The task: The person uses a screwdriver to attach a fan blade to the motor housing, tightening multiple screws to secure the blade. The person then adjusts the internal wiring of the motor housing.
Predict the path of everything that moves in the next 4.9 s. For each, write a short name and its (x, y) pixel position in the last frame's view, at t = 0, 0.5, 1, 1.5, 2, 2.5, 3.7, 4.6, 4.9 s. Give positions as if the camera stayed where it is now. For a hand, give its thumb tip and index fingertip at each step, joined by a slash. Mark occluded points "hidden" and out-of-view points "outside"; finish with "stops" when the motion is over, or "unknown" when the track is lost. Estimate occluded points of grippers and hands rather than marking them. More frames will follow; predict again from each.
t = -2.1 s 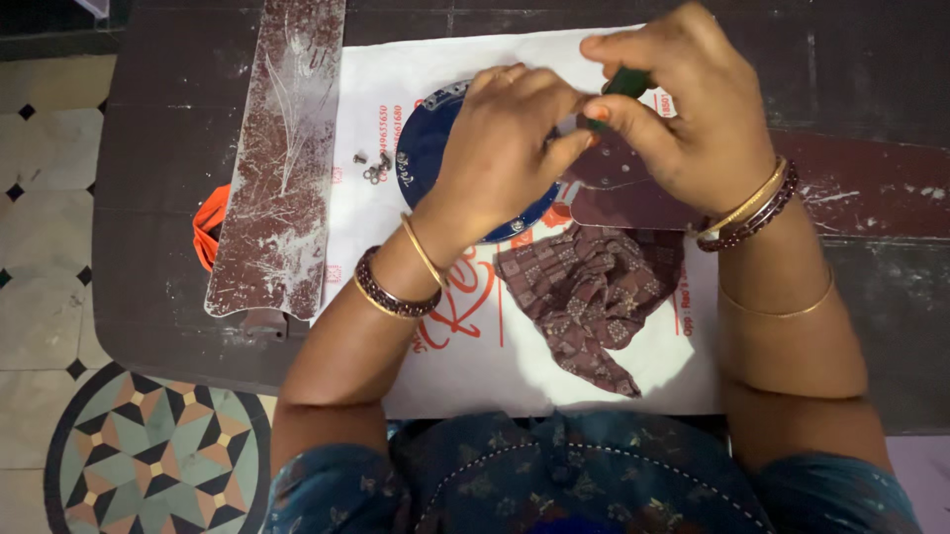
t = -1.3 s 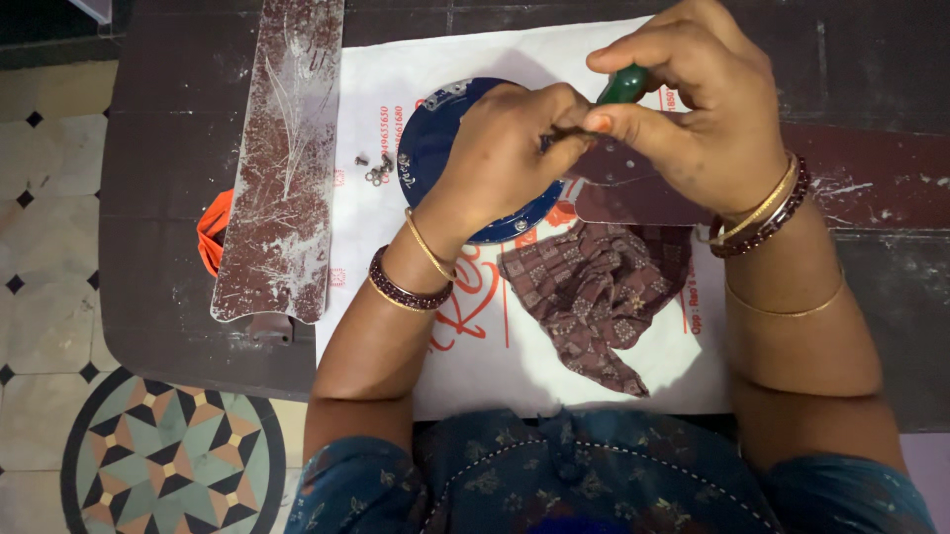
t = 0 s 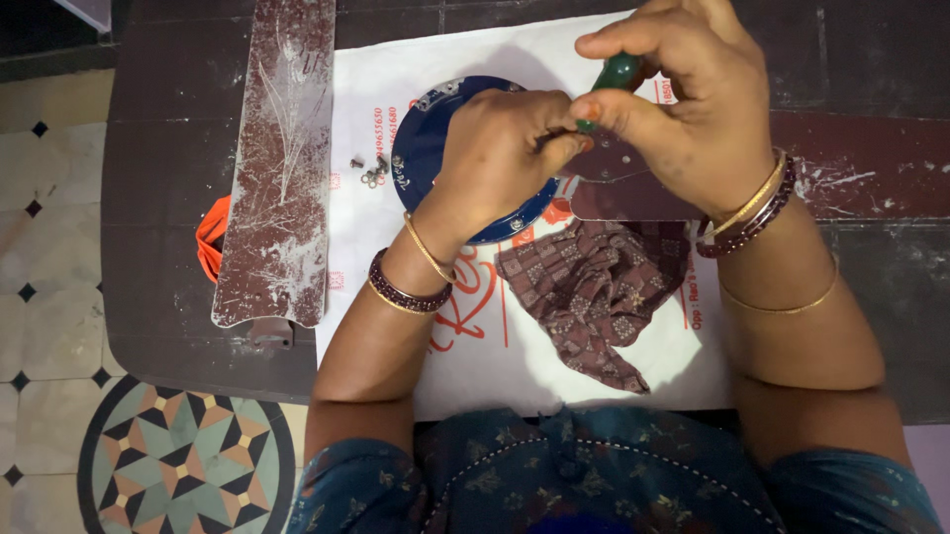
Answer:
green-handled screwdriver: (606, 92) (598, 88) (597, 91) (596, 92) (594, 93) (596, 93) (592, 97) stops
left hand: (589, 142)/(578, 128) (590, 134)/(578, 127) (589, 134)/(569, 130) (588, 134)/(566, 133) (588, 137)/(571, 132) (582, 135)/(568, 128) (577, 145)/(563, 138) (580, 149)/(554, 148) (580, 149)/(554, 145)
right hand: (574, 107)/(598, 44) (583, 100)/(613, 40) (597, 87)/(617, 47) (597, 89)/(617, 46) (589, 96)/(611, 49) (586, 98)/(613, 54) (566, 102)/(595, 52) (582, 99)/(604, 39) (577, 111)/(603, 51)

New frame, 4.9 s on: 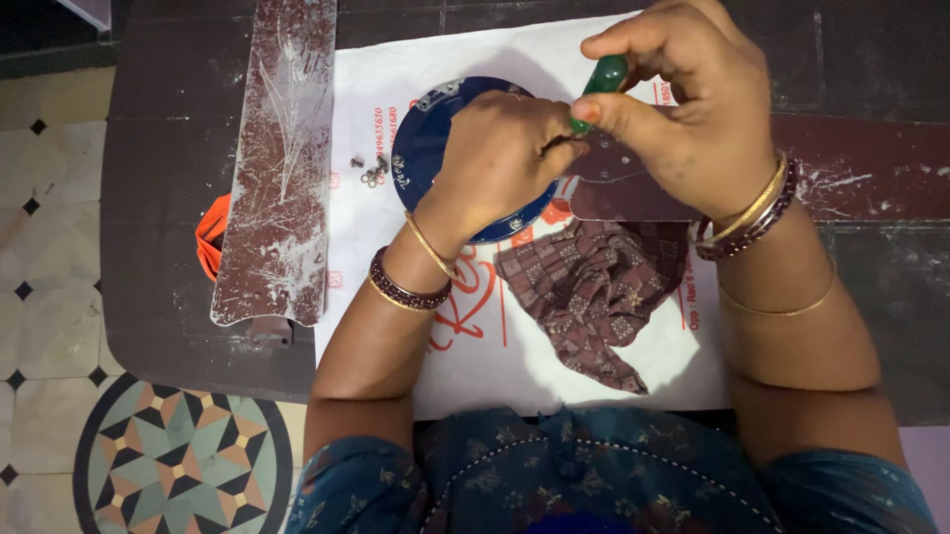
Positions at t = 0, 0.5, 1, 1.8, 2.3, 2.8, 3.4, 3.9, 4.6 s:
right hand: (582, 110)/(609, 50) (582, 107)/(606, 47) (611, 90)/(609, 39) (601, 87)/(600, 33) (593, 97)/(610, 37) (580, 101)/(609, 43) (609, 99)/(607, 64) (594, 104)/(606, 56) (578, 107)/(599, 53)

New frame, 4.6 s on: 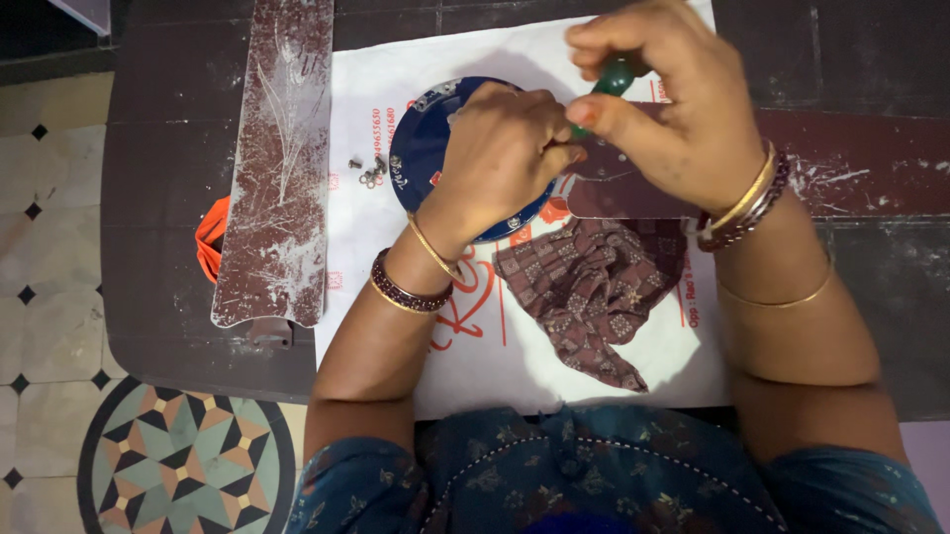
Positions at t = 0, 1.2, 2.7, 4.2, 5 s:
green-handled screwdriver: (601, 93) (592, 102) (598, 99) (581, 111) (583, 99)
left hand: (585, 156)/(558, 145) (574, 155)/(566, 143) (573, 152)/(555, 152) (560, 150)/(557, 156) (561, 163)/(540, 157)
right hand: (574, 106)/(595, 51) (592, 105)/(613, 60) (576, 78)/(597, 49) (556, 98)/(586, 61) (556, 88)/(608, 57)

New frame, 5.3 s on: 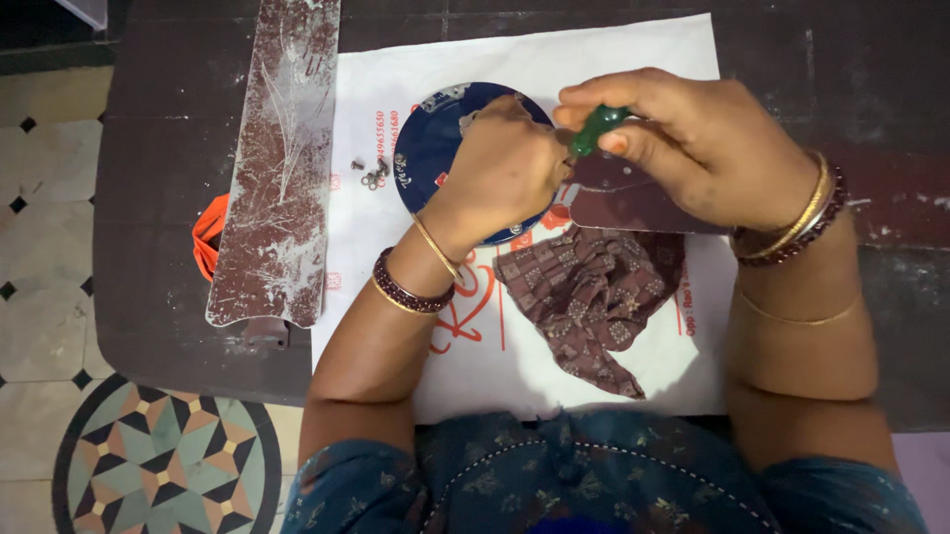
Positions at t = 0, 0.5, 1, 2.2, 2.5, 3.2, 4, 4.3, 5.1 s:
green-handled screwdriver: (591, 132) (594, 101) (598, 116) (602, 128) (595, 124) (600, 103) (603, 141) (604, 144) (600, 124)
left hand: (566, 168)/(552, 174) (564, 159)/(561, 155) (573, 166)/(554, 163) (577, 174)/(572, 145) (575, 172)/(562, 163) (572, 166)/(560, 157) (575, 179)/(566, 169) (565, 200)/(568, 183) (552, 198)/(543, 194)
right hand: (599, 141)/(577, 100) (574, 96)/(609, 53) (595, 109)/(594, 81) (610, 127)/(586, 92) (585, 125)/(583, 97) (597, 75)/(606, 44) (614, 143)/(588, 109) (609, 146)/(596, 116) (598, 98)/(612, 85)

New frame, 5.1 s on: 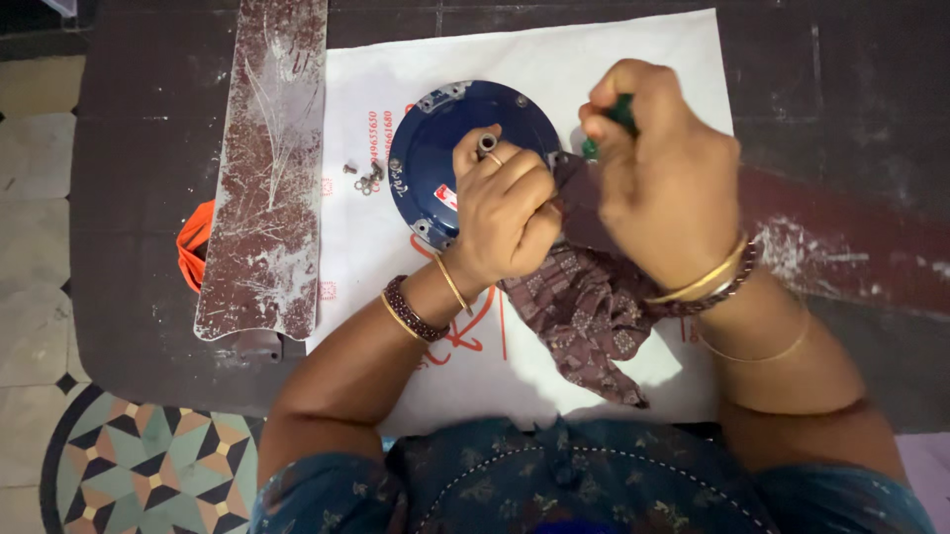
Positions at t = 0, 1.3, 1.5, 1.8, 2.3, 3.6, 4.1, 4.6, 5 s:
green-handled screwdriver: (600, 136) hidden hidden hidden (583, 106) (599, 128) (594, 139) (588, 150) (609, 188)
left hand: (550, 207)/(541, 204) (532, 182)/(488, 108) (530, 184)/(486, 110) (528, 183)/(482, 111) (528, 187)/(482, 115) (522, 188)/(482, 117) (520, 185)/(474, 116) stops
right hand: (598, 110)/(612, 97) (640, 5)/(617, 91) (679, 17)/(638, 92) (694, 19)/(646, 98) (554, 150)/(544, 164) (699, 7)/(646, 76) (625, 82)/(650, 140) (695, 20)/(664, 119) (664, 33)/(636, 124)

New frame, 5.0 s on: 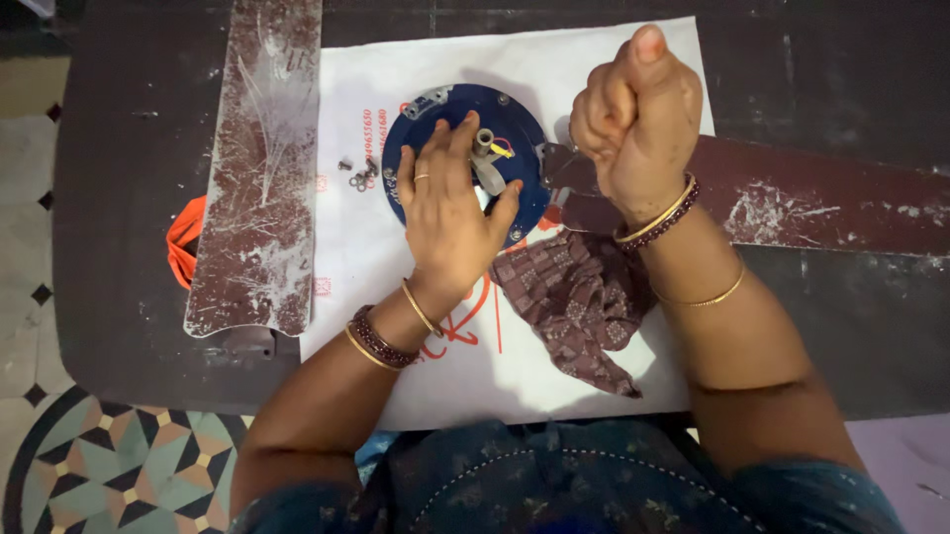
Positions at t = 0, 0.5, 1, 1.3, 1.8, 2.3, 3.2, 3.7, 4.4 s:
green-handled screwdriver: (606, 186) (627, 228) (689, 196) (640, 226) (651, 231) (621, 234) (593, 173) (642, 195) (653, 209)
round blue fan motor housing: (468, 166) (467, 171) (475, 182) (476, 187) (491, 190) (506, 179) (546, 182) (591, 197) (595, 199)
maroon fan blade with bracket: (784, 196) (784, 196) (692, 55) (574, 34) (432, 38) (318, 37) (333, 29) (371, 55) (383, 74)
left hand: (515, 185)/(470, 117) (509, 190)/(460, 115) (454, 174)/(431, 153) (418, 141)/(398, 121) (402, 155)/(386, 182) (385, 135)/(334, 87) (558, 250)/(525, 173) (454, 189)/(475, 162) (447, 190)/(457, 154)
right hand: (662, 35)/(633, 124) (578, 227)/(598, 207) (629, 170)/(641, 156) (596, 213)/(595, 188) (547, 267)/(544, 229) (571, 222)/(580, 192) (547, 172)/(558, 149) (601, 183)/(620, 162) (609, 182)/(644, 147)

